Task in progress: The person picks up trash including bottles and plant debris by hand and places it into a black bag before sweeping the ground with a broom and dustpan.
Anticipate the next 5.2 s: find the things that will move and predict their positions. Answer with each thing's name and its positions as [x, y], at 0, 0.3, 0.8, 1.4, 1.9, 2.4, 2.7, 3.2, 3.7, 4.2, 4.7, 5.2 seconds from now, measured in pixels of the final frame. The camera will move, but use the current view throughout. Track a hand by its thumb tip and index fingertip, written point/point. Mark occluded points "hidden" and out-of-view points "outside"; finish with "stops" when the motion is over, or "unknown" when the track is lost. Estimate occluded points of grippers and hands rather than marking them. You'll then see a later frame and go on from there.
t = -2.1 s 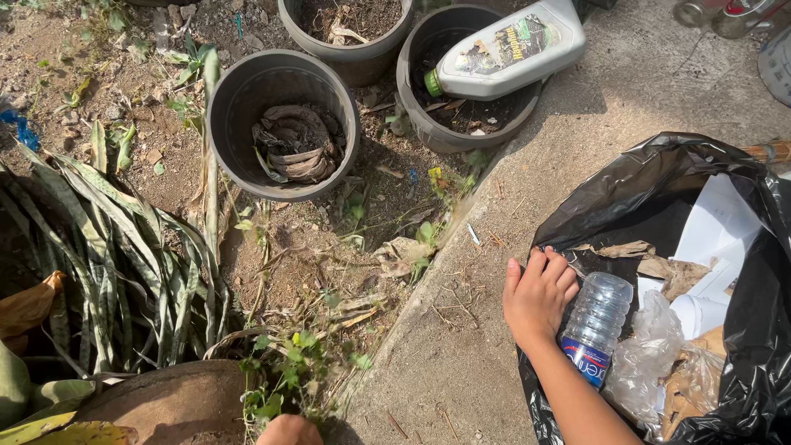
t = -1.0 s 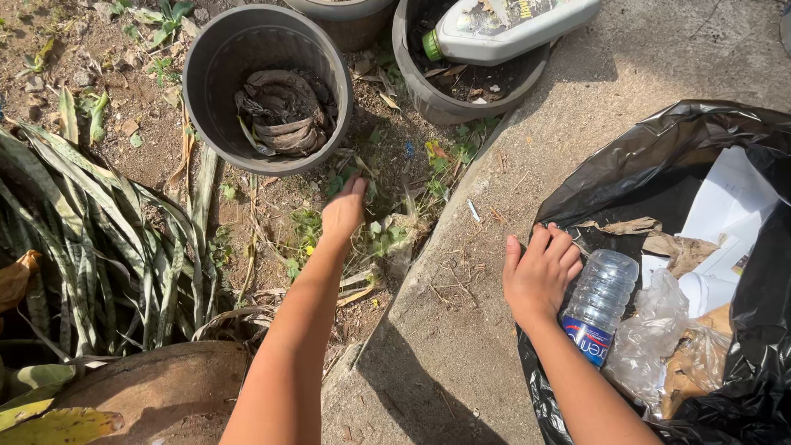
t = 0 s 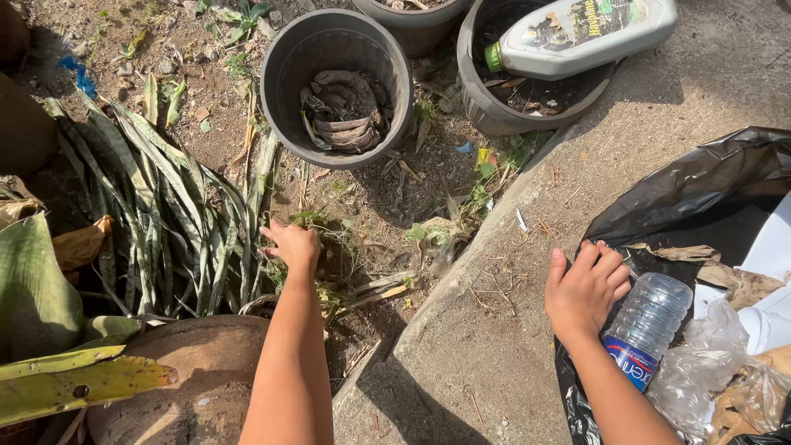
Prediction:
black plastic trash bag: [692, 284] [742, 319] hidden hidden hidden hidden hidden hidden hidden hidden hidden hidden
bunch of leafy green weeds: [328, 241] [309, 265] [445, 320] [552, 356] [583, 309] [557, 305] [632, 346] outside hidden hidden hidden hidden
left hand: [308, 230]/[300, 230] [283, 241]/[284, 254] [482, 359]/[476, 357] outside [483, 276]/[489, 280] [503, 189]/[531, 186] [576, 214]/[606, 212] outside unknown
right hand: [556, 251]/[586, 246] [557, 250]/[589, 244] [545, 263]/[577, 243] [522, 380]/[565, 302] outside outside/[554, 433] [583, 350]/[753, 269] outside unknown

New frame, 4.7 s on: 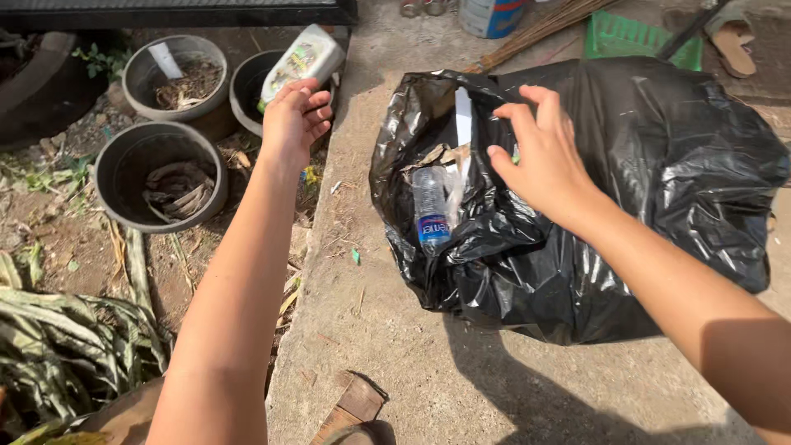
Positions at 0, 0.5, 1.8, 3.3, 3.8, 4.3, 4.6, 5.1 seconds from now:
black plastic trash bag: [581, 204] [581, 204] [581, 204] [581, 204] [643, 218] [621, 224] [666, 156] hidden
clear plastic water bottle with blue label: [430, 210] [430, 210] [430, 210] [430, 210] [430, 210] [489, 163] [463, 106] outside
yellow wrapper scrap with dry debris: [309, 176] [309, 176] [309, 176] [410, 167] [460, 155] [514, 142] [475, 79] outside
left hand: [304, 93]/[314, 85] [312, 269]/[303, 264] [268, 279]/[271, 273] [412, 204]/[413, 181] [449, 187]/[427, 153] [378, 161]/[381, 163] [362, 6]/outside unknown
right hand: [495, 150]/[503, 112] [343, 285]/[342, 256] [322, 270]/[315, 243] [418, 253]/[415, 208] [617, 241]/[600, 220] [731, 212]/[719, 184] outside outside

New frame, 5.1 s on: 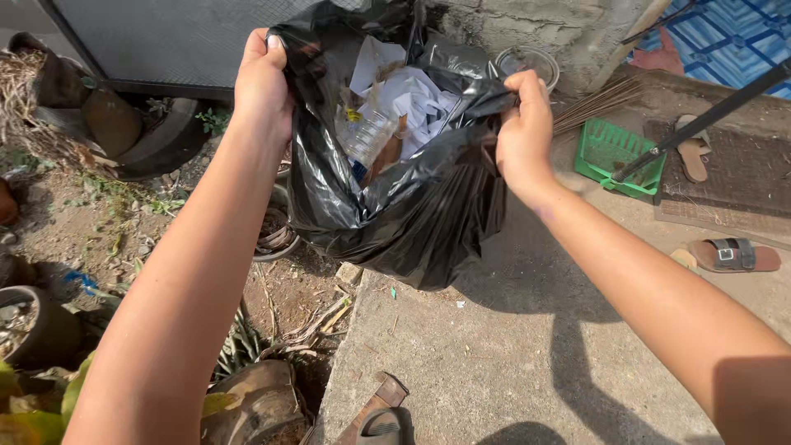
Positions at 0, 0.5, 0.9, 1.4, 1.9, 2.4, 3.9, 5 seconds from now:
black plastic trash bag: [395, 155] [303, 245] [313, 301] [282, 330] [294, 338] [283, 327] [261, 345] [261, 345]
brown stick broom: [593, 105] [593, 105] [593, 105] [593, 105] [593, 105] [593, 105] [593, 105] [551, 140]
green long-handled dustpan: [618, 158] [618, 158] [618, 158] [618, 158] [618, 158] [618, 158] [618, 158] [587, 143]
clear plastic water bottle with blue label: [368, 140] [314, 287] [349, 338] hidden hidden hidden hidden hidden
left hand: [277, 35]/[288, 38] [194, 192]/[204, 192] [187, 270]/[194, 268] [110, 350]/[119, 348] [154, 355]/[160, 357] [41, 337]/[45, 328] [492, 217]/[488, 218] [466, 220]/[462, 214]
right hand: [516, 114]/[510, 90] [404, 288]/[395, 276] [412, 343]/[407, 338] [390, 366]/[383, 355] [386, 362]/[380, 353] [388, 374]/[366, 362] [610, 195]/[639, 191] [669, 211]/[678, 212]

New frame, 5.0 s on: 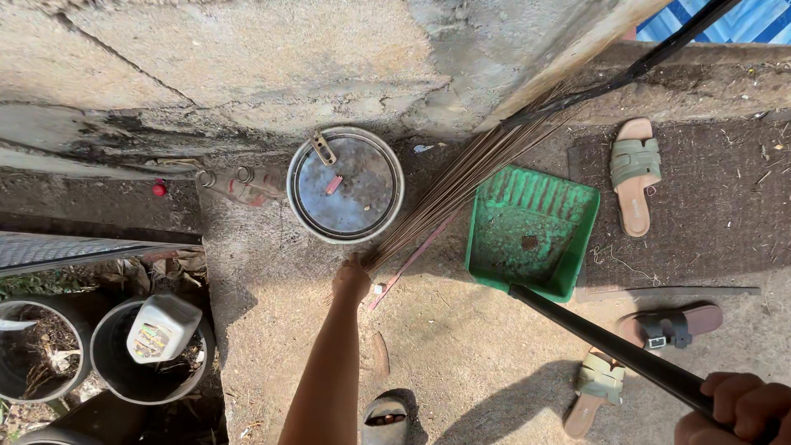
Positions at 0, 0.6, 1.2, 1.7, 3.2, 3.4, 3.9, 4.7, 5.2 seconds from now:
brown stick broom: [457, 179] [449, 209] [442, 293] outside outside outside outside outside outside
green long-handled dustpan: [531, 232] [520, 229] [555, 284] [473, 430] [517, 400] [518, 401] [515, 393] outside outside
left hand: [362, 274]/[356, 255] [386, 320]/[381, 309] outside/[348, 425] outside outside outside outside outside outside
right hand: [729, 395]/[753, 411] [736, 332]/[746, 348] [572, 400]/[597, 407] outside outside outside outside outside outside

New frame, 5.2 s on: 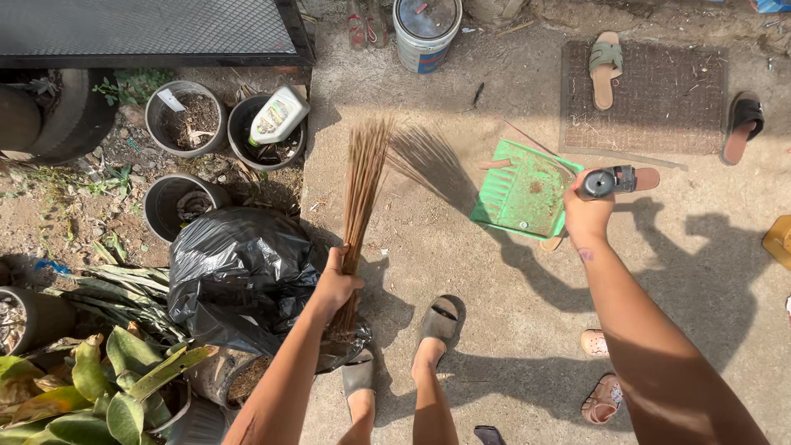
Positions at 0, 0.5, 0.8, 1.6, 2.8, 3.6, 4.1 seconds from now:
brown stick broom: [356, 222] [410, 278] [331, 262] [321, 267] [481, 343] [469, 332] [404, 260]
green long-handled dustpan: [525, 192] [457, 289] [458, 303] [502, 310] [575, 342] [571, 339] [562, 334]
left hand: [361, 284]/[350, 252] [437, 333]/[418, 307] [340, 323]/[326, 291] [345, 320]/[329, 294] [473, 413]/[465, 371] [478, 408]/[466, 368] [393, 329]/[383, 279]
right hand: [566, 189]/[577, 184] [535, 246]/[540, 244] [523, 262]/[530, 255] [634, 272]/[651, 277] [634, 278]/[646, 284] [630, 299]/[643, 306] [694, 295]/[714, 302]

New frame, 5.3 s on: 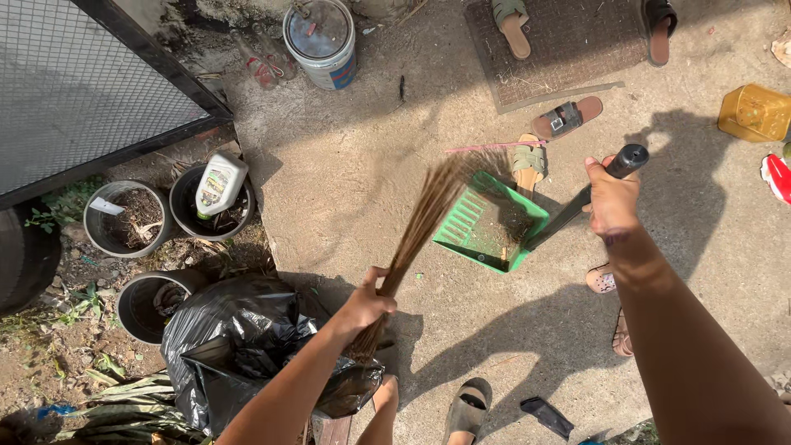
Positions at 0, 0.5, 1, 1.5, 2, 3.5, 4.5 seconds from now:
brown stick broom: [414, 247] [426, 234] [436, 257] [272, 162] [169, 114] [111, 22] [214, 120]
green long-handled dustpan: [491, 222] [496, 219] [497, 227] [493, 233] [492, 244] stops
thin pink stick: [494, 146] [499, 143] [423, 165] stops
pair of clear glass bottles with red labels: [269, 68] [269, 68] [269, 68] [269, 68] [269, 68] [265, 71] [333, 107]
left hand: [393, 310]/[388, 276] [418, 305]/[420, 278] [419, 298]/[432, 277] [246, 163]/[266, 167] [143, 107]/[167, 123] [89, 7]/[128, 22] [231, 145]/[220, 130]
right hand: [589, 159]/[604, 163] [608, 159]/[620, 163] [614, 248]/[623, 257] [532, 206]/[530, 212] [342, 118]/[347, 91] [285, 74]/[270, 75] [350, 98]/[336, 92]

